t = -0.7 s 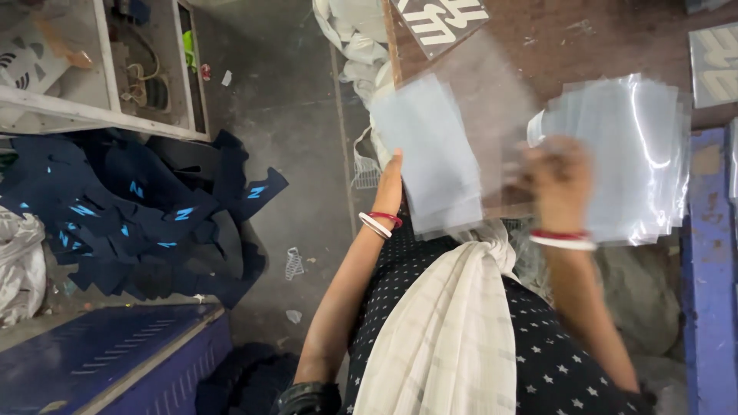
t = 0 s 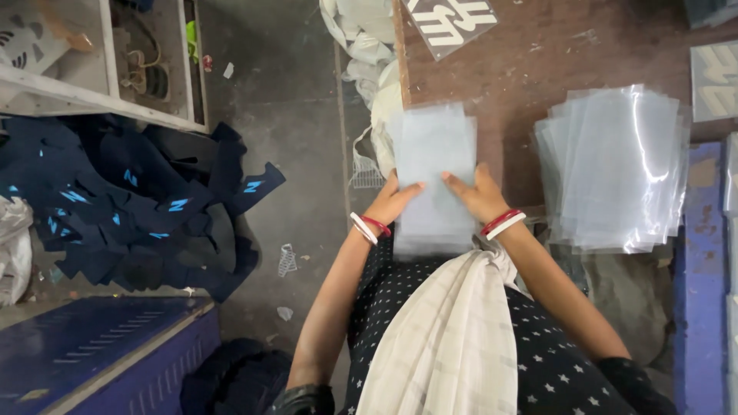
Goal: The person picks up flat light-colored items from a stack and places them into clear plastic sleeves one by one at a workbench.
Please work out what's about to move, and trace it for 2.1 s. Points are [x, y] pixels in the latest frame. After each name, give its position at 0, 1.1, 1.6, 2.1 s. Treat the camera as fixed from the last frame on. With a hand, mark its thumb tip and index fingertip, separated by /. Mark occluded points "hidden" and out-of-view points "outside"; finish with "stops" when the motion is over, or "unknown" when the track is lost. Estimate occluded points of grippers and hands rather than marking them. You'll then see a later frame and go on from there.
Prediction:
stack of pale blue-grey sheets: [435, 179] [493, 118] [494, 142] [490, 145]
left hand: [421, 184]/[414, 166] [499, 158]/[432, 83] [498, 156]/[455, 95] [503, 153]/[467, 124]
right hand: [449, 170]/[459, 172] [517, 141]/[537, 107] [521, 161]/[530, 108] [489, 169]/[494, 153]

